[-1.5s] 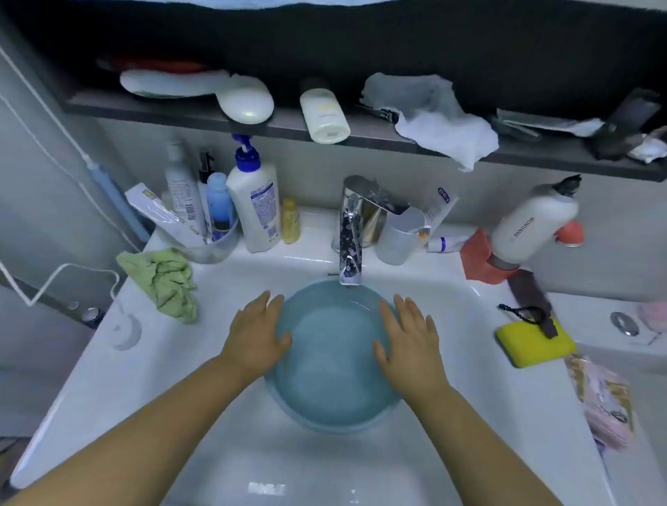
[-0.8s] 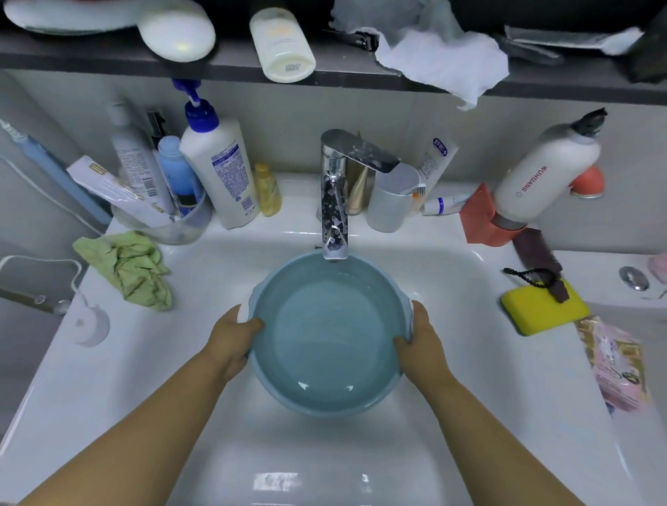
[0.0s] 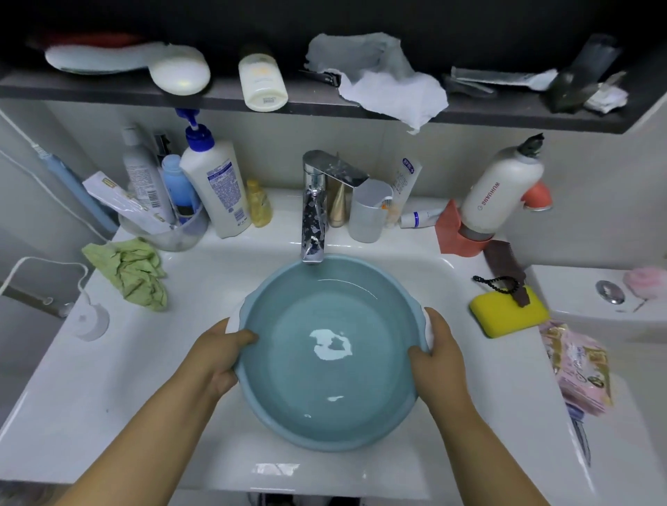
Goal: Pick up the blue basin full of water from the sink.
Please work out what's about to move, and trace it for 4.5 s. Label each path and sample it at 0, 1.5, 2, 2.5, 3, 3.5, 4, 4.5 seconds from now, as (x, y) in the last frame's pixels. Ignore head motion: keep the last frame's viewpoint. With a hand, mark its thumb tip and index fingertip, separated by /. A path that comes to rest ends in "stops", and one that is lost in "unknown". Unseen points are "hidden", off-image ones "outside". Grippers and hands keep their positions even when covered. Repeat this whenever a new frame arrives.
blue plastic basin: (331, 352) outside outside outside outside outside outside outside
left hand: (258, 342)/(262, 323) outside outside outside outside outside outside outside
right hand: (414, 350)/(417, 308) outside unknown

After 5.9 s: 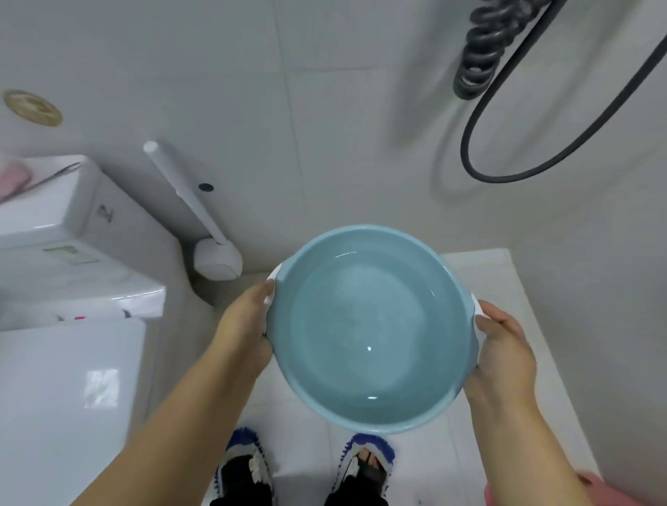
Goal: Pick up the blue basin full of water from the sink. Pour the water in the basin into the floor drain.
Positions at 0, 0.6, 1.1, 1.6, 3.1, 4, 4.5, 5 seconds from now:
blue plastic basin: (371, 328) (325, 331) (317, 319) (312, 322) (302, 321) stops
left hand: (275, 285)/(285, 284) (265, 314)/(275, 312) (271, 304)/(277, 305) (271, 310)/(278, 311) (259, 307)/(264, 311) stops
right hand: (475, 324)/(476, 301) (383, 321)/(384, 308) (359, 313)/(360, 301) (350, 316)/(353, 307) (340, 306)/(341, 300) stops

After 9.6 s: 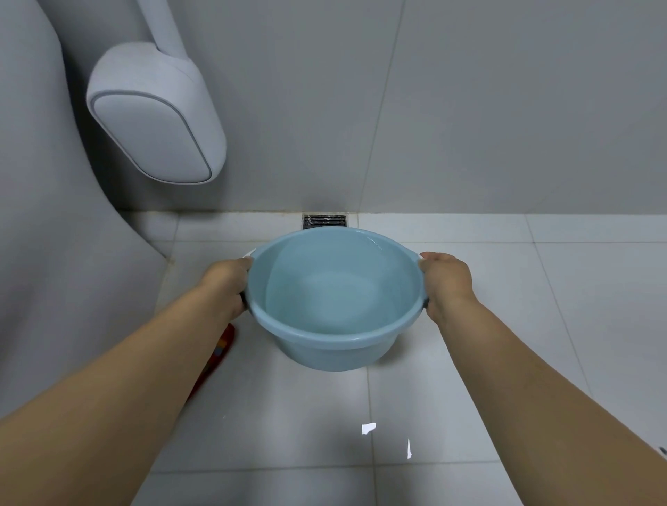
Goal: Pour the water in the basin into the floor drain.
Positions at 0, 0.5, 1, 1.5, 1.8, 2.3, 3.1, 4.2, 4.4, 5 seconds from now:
left hand: (256, 266)/(265, 268) (255, 267)/(264, 268) (253, 262)/(258, 254) (254, 267)/(262, 259) (253, 263)/(259, 256) (249, 265)/(269, 260) (250, 270)/(249, 257) (250, 267)/(251, 255) (248, 266)/(251, 255) (250, 267)/(257, 256)
right hand: (422, 266)/(418, 255) (420, 266)/(418, 249) (422, 266)/(418, 249) (413, 260)/(418, 250) (413, 270)/(422, 251) stops

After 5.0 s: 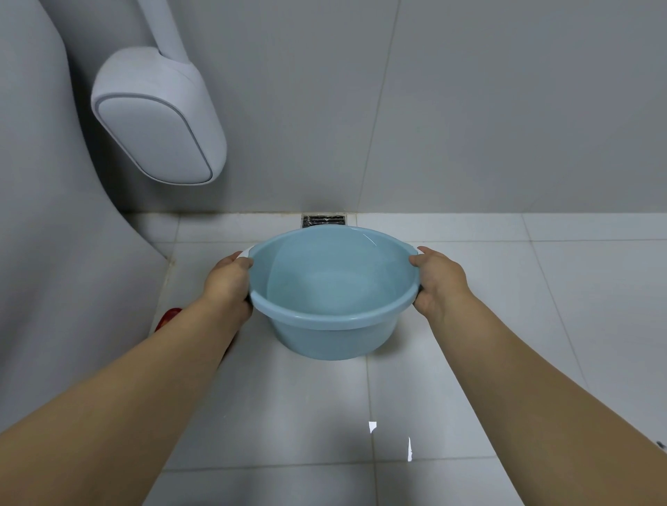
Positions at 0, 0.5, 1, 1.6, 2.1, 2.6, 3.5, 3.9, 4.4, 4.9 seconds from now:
right hand: (407, 265)/(415, 249) (408, 265)/(415, 249) (409, 265)/(417, 249) (409, 265)/(416, 248) (408, 265)/(415, 248) (408, 264)/(416, 247) (408, 263)/(414, 248) (407, 262)/(408, 248) (412, 253)/(403, 251) (417, 259)/(416, 247)

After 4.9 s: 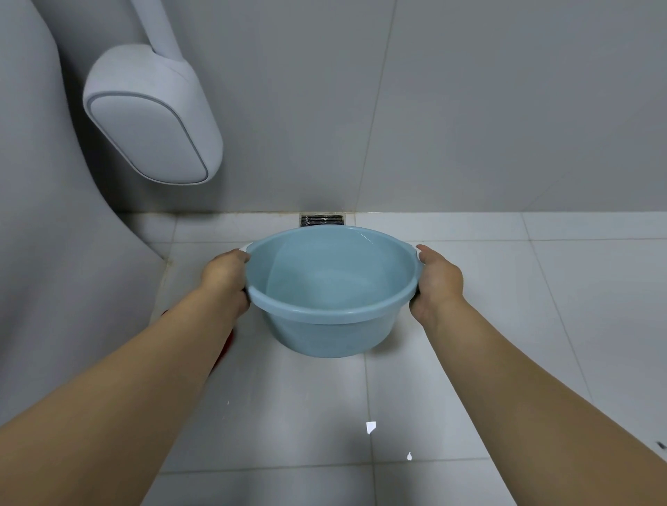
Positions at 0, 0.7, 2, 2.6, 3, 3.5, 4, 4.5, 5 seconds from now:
left hand: (250, 258)/(254, 255) (250, 256)/(254, 253) (248, 255)/(254, 255) (250, 254)/(255, 254) (249, 255)/(256, 255) (249, 248)/(251, 249) (246, 249)/(245, 241) (240, 243)/(241, 239) (241, 240)/(243, 236)
right hand: (415, 259)/(414, 246) (413, 260)/(409, 251) (412, 251)/(411, 240) (414, 256)/(408, 238) (416, 256)/(408, 238) (416, 254)/(408, 237) (412, 254)/(406, 249) (414, 241)/(404, 241) (411, 240)/(408, 238)

